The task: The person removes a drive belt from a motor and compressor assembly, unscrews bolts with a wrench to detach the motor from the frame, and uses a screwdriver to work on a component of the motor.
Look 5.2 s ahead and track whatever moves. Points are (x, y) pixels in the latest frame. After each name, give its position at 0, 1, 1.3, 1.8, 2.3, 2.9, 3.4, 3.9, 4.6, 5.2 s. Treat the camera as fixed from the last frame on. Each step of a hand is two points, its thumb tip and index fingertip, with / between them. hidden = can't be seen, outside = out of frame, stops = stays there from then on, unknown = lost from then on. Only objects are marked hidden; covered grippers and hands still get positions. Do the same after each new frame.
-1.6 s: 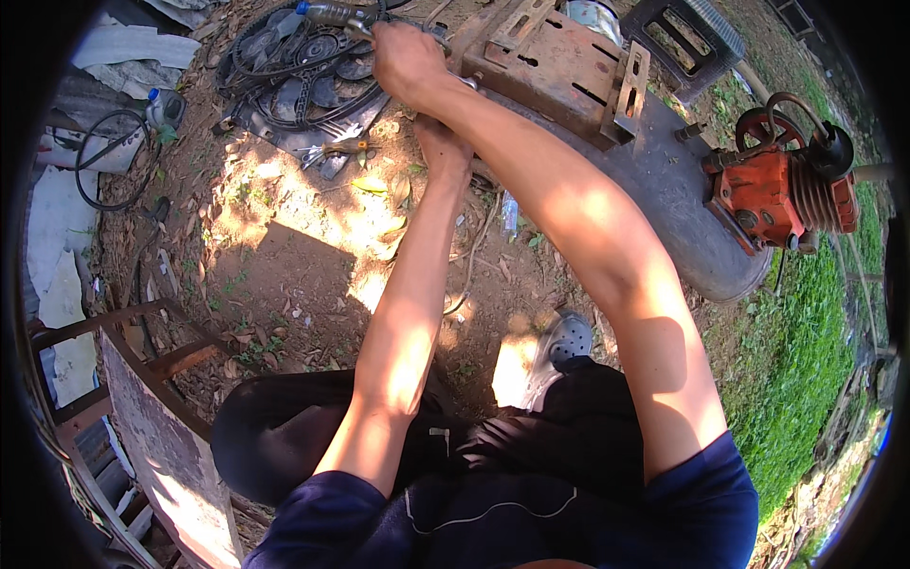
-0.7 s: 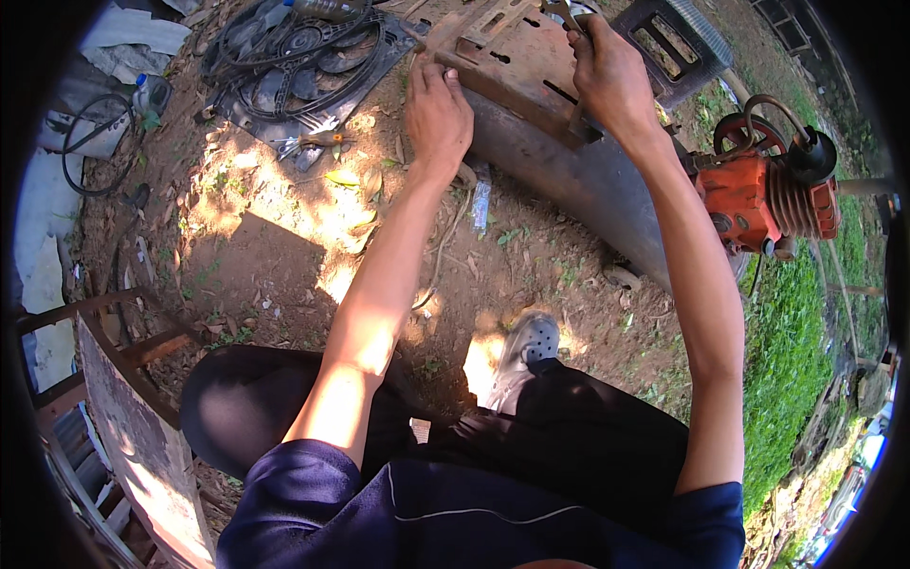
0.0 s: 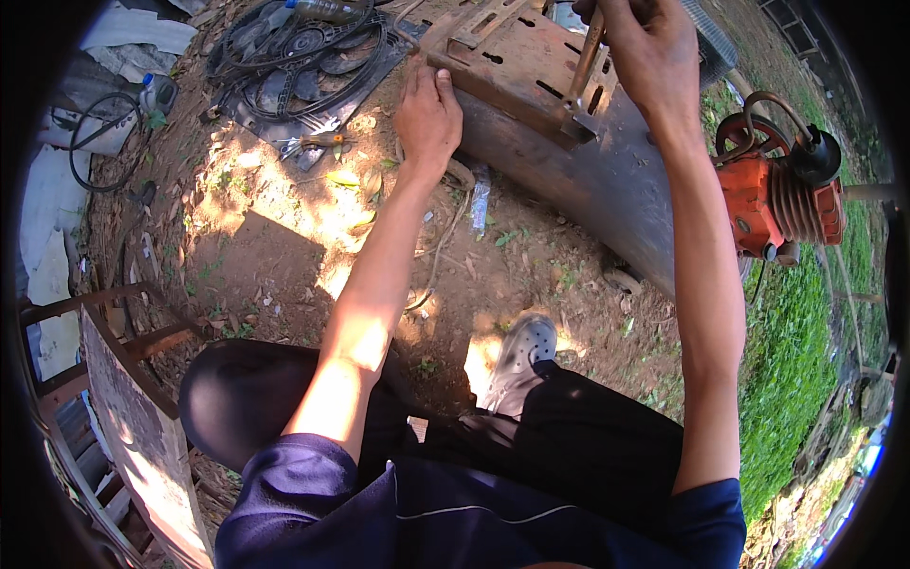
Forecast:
metal combination wrench: (587, 57) (513, 88) (510, 89) (506, 100) (493, 120) (510, 91) (517, 83) (523, 76) (519, 83) (512, 60)
left hand: (439, 73)/(430, 68) (432, 81)/(438, 80) (447, 84)/(445, 77) (460, 87)/(448, 73) (454, 82)/(444, 69) (452, 83)/(442, 75) (441, 84)/(443, 78) (442, 82)/(450, 77) (464, 80)/(447, 73) (466, 83)/(449, 73)
right hand: outside (567, 106)/(571, 98) (561, 109)/(567, 102) (559, 128)/(560, 117) (526, 162)/(535, 164) (567, 117)/(581, 111) outside (580, 77)/(582, 68) (572, 98)/(577, 90) (550, 48)/(560, 43)

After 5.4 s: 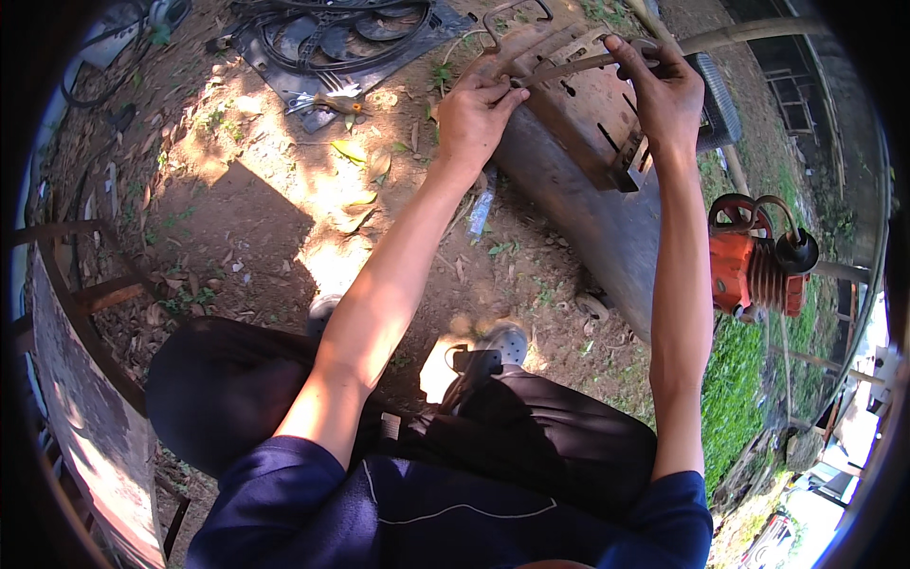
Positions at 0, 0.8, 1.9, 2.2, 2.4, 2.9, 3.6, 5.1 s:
metal combination wrench: (577, 65) (495, 67) (487, 85) (507, 89) (523, 92) (575, 105) (577, 110) (600, 50)
left hand: (525, 96)/(509, 84) (514, 139)/(501, 130) (521, 91)/(524, 98) (497, 80)/(509, 101) (480, 98)/(483, 117) (517, 100)/(506, 72) (516, 95)/(507, 81) (611, 49)/(614, 14)
right hand: (608, 45)/(618, 54) (411, 29)/(418, 14) (414, 78)/(413, 74) (415, 62)/(421, 57) (360, 49)/(374, 50) (628, 123)/(626, 117) (618, 131)/(626, 130) (620, 16)/(619, 20)

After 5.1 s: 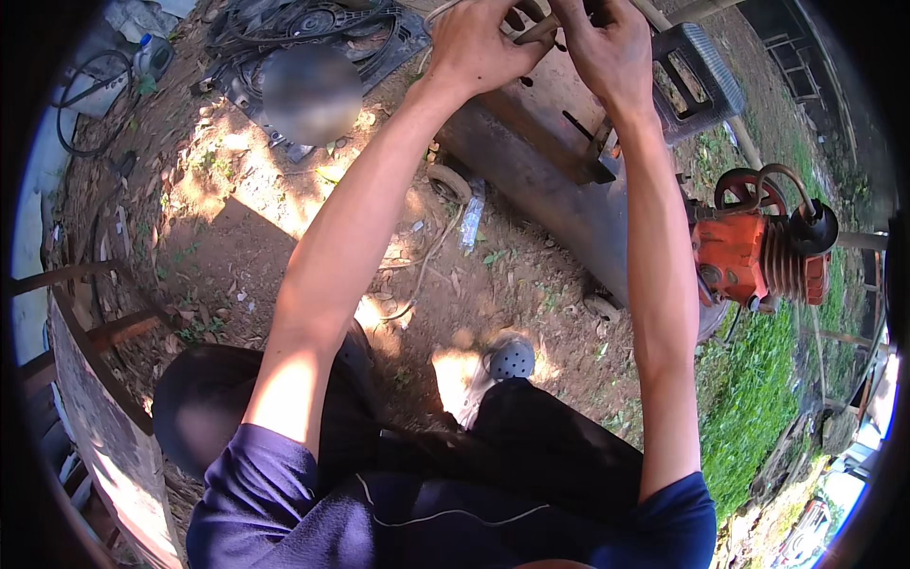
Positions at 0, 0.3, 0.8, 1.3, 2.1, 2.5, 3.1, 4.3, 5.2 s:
metal combination wrench: (539, 30) (548, 20) (459, 50) (415, 69) (407, 101) (417, 92) (419, 96) (415, 94) (525, 61)
left hand: (554, 26)/outside (584, 21)/outside outside (372, 42)/(369, 37) (368, 106)/(376, 124) (381, 96)/(391, 95) (387, 101)/(391, 98) (369, 92)/(382, 97) (652, 37)/outside
right hand: outside (580, 17)/(594, 4) (578, 40)/(572, 41) (560, 49)/(562, 51) (534, 54)/(542, 54) (537, 57)/(549, 50) (540, 65)/(556, 60) (529, 66)/(544, 52) (505, 62)/(510, 74)

